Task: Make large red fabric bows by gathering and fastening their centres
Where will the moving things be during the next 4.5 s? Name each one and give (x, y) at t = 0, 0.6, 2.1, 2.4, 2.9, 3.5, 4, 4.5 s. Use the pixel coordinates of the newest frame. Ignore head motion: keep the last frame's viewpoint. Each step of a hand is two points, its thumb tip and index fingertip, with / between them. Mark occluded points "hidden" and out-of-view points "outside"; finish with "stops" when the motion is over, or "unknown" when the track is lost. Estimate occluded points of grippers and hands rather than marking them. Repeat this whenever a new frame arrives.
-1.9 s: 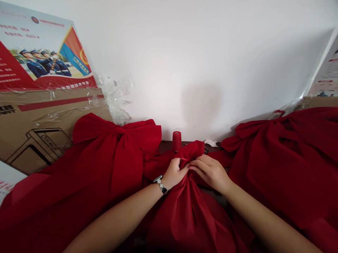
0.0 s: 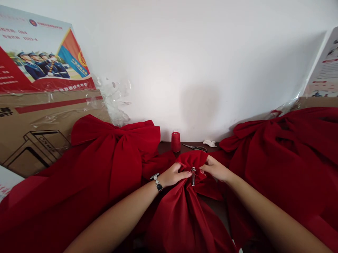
needle with red thread: hidden hidden hidden (211, 146) (203, 147) (197, 156) stops
left hand: (193, 173)/(195, 164) (193, 175)/(196, 165) (195, 173)/(194, 162) (194, 172)/(193, 160) (191, 167)/(189, 156) (191, 166)/(190, 154) (191, 165)/(190, 154) (196, 173)/(193, 160)
right hand: (196, 166)/(198, 166) (196, 167)/(197, 166) (224, 137)/(223, 138) (215, 140)/(215, 144) (208, 146)/(207, 145) (200, 155)/(200, 156) (203, 154)/(203, 156) (198, 156)/(198, 157)

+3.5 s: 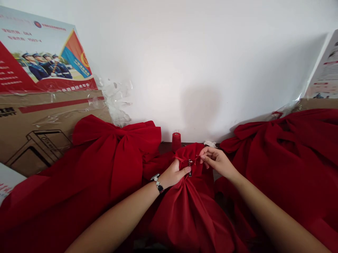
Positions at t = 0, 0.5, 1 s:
left hand: (192, 167)/(190, 155) (192, 166)/(190, 155) (196, 174)/(194, 161)

